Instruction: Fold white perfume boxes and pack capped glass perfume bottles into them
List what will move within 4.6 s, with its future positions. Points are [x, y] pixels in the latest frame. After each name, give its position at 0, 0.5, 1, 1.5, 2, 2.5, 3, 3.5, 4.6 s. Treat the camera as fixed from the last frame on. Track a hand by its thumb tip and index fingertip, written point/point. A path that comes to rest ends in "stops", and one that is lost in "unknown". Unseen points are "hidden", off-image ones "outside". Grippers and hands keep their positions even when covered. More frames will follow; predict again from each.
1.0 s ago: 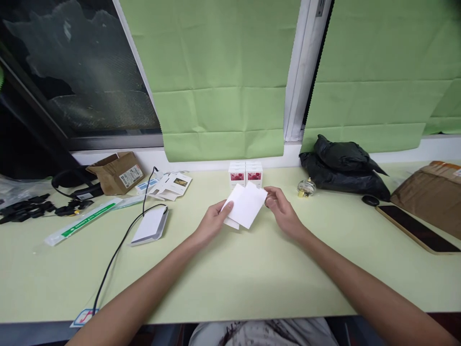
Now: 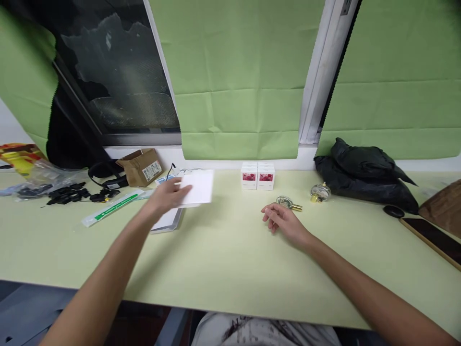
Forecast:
plain white cardboard insert: [196, 187] [178, 215] [181, 218] [176, 216] [169, 210] stops
round glass perfume bottle with dark label: [284, 203] [284, 203] [284, 203] [284, 203] [284, 203] [284, 203] [284, 203] [264, 217] [263, 219]
gold bottle cap: [297, 208] [297, 208] [297, 208] [297, 208] [297, 208] hidden hidden hidden [280, 194]
left hand: [196, 188]/[190, 185] [174, 213]/[165, 211] [175, 217]/[171, 216] [176, 216]/[162, 207] [172, 209]/[158, 202] [220, 205]/[219, 198] [261, 221]/[262, 206] [263, 219]/[263, 206] [266, 224]/[266, 214]
right hand: [267, 211]/[263, 213] [267, 211]/[262, 217] [266, 213]/[262, 218] [266, 213]/[261, 219] [266, 214]/[262, 220] [291, 197]/[289, 198] [281, 209]/[290, 203] [273, 226]/[262, 208] [279, 198]/[272, 191]

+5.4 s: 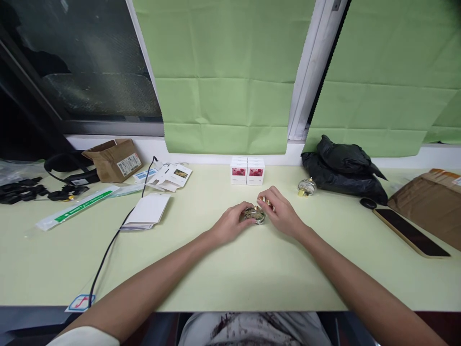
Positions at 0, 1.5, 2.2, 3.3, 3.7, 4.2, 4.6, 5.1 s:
round glass perfume bottle with dark label: [254, 214] [268, 222] [321, 195] [327, 195] stops
left hand: [257, 220]/[257, 210] [250, 220]/[249, 212] [245, 212]/[245, 216] stops
right hand: [263, 201]/[260, 202] [272, 227]/[272, 220] [325, 196]/[332, 191] [297, 204]/[295, 205] [319, 204]/[319, 201] [315, 201]/[310, 195] [306, 196]/[309, 201] [311, 196]/[315, 203]

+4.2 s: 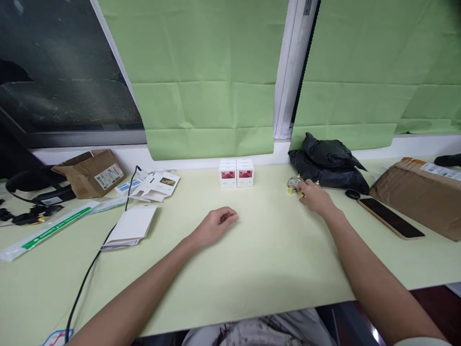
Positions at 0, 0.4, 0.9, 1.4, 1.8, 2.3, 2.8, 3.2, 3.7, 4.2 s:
white perfume box with red flower picture: [228, 177] [228, 177] [228, 177] [228, 177] [228, 178] [242, 215] stops
left hand: [237, 216]/[237, 222] [237, 216]/[237, 222] [237, 217]/[237, 222] [227, 185]/[218, 177] [228, 179]/[221, 175] [239, 221]/[240, 205] [253, 236]/[249, 208] [249, 231]/[249, 209] [249, 230]/[247, 204] [251, 232]/[247, 202]
right hand: [304, 197]/[300, 192] [295, 194]/[299, 198] [300, 193]/[305, 199] [266, 203]/[263, 197] [267, 204]/[263, 198] [252, 209]/[250, 215] [249, 213]/[245, 210] [251, 214]/[246, 211] [251, 213]/[246, 210] [251, 214]/[244, 207]

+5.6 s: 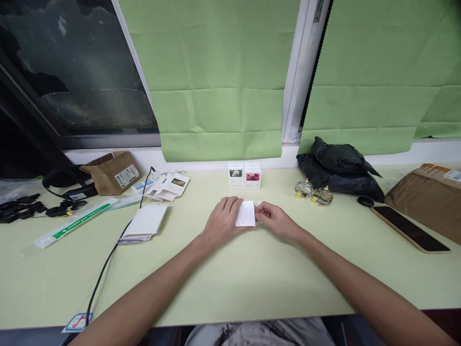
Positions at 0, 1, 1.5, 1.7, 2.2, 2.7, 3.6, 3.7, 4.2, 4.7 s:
white perfume box with red flower picture: [245, 214] [239, 211] [223, 194] [224, 194] [235, 200] [235, 200] [238, 203] [237, 201] [238, 201] [187, 186]
plain white cardboard insert: hidden [260, 209] [266, 210] [269, 206] stops
left hand: [252, 226]/[245, 202] [243, 227]/[240, 203] [225, 198]/[223, 190] [221, 189]/[232, 189] [239, 210]/[243, 199] [234, 200]/[238, 191] [238, 202]/[240, 197] [235, 200]/[239, 198] [234, 198]/[239, 198] [190, 179]/[183, 181]
right hand: [256, 214]/[256, 216] [265, 211]/[271, 212] [283, 203]/[284, 202] [264, 205]/[265, 210] [257, 207]/[253, 212] [262, 213]/[256, 201] [256, 210]/[251, 203] [256, 211]/[250, 207] [254, 210]/[255, 214] [278, 197]/[274, 198]

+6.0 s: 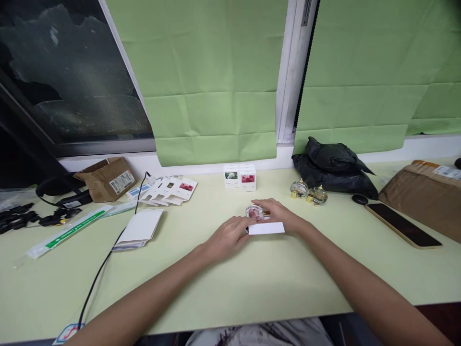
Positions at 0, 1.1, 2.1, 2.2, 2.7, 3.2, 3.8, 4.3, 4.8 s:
plain white cardboard insert: [266, 228] [239, 205] [158, 219] [163, 219] [178, 223] [168, 224] [156, 222] [156, 222] [149, 223]
round glass perfume bottle with pink label: [254, 212] [271, 205] [271, 205] [271, 204] [270, 205] [271, 204] [270, 204] [270, 205] [266, 207]
left hand: [249, 235]/[259, 227] [232, 206]/[235, 207] [147, 216]/[139, 215] [155, 215]/[143, 214] [167, 220]/[157, 216] [162, 222]/[144, 218] [149, 220]/[134, 219] [150, 224]/[145, 224] [198, 212]/[196, 202]
right hand: [258, 222]/[252, 203] [268, 210]/[269, 195] [268, 210]/[269, 198] [268, 210]/[269, 198] [268, 210]/[269, 198] [268, 210]/[269, 197] [268, 210]/[269, 197] [268, 210]/[268, 197] [265, 215]/[265, 195]

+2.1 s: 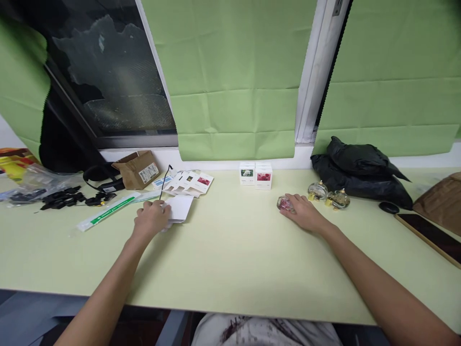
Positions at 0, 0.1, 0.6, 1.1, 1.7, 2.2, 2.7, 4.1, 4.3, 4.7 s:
plain white cardboard insert: [179, 208] [184, 208] [197, 212] [188, 212] [177, 210] [177, 210] [173, 210] stops
round glass perfume bottle with pink label: [286, 204] [286, 204] [285, 204] [285, 204] [285, 204] [285, 204] [281, 205] [261, 219] stops
gold bottle cap: hidden hidden hidden hidden hidden hidden hidden [275, 189] [276, 203] [273, 212]
left hand: [169, 204]/[162, 202] [176, 204]/[166, 202] [187, 210]/[177, 205] [182, 210]/[166, 205] [171, 208]/[158, 205] [172, 211]/[168, 211] [215, 204]/[214, 195] [267, 226]/[261, 221] [265, 224]/[260, 219] [264, 223]/[259, 217]
right hand: [282, 209]/[284, 197] [283, 209]/[284, 197] [283, 209]/[284, 197] [283, 209]/[284, 197] [283, 209]/[284, 196] [283, 209]/[284, 196] [279, 214]/[281, 193] [276, 197]/[273, 195] [278, 207]/[275, 203] [273, 213]/[270, 202]

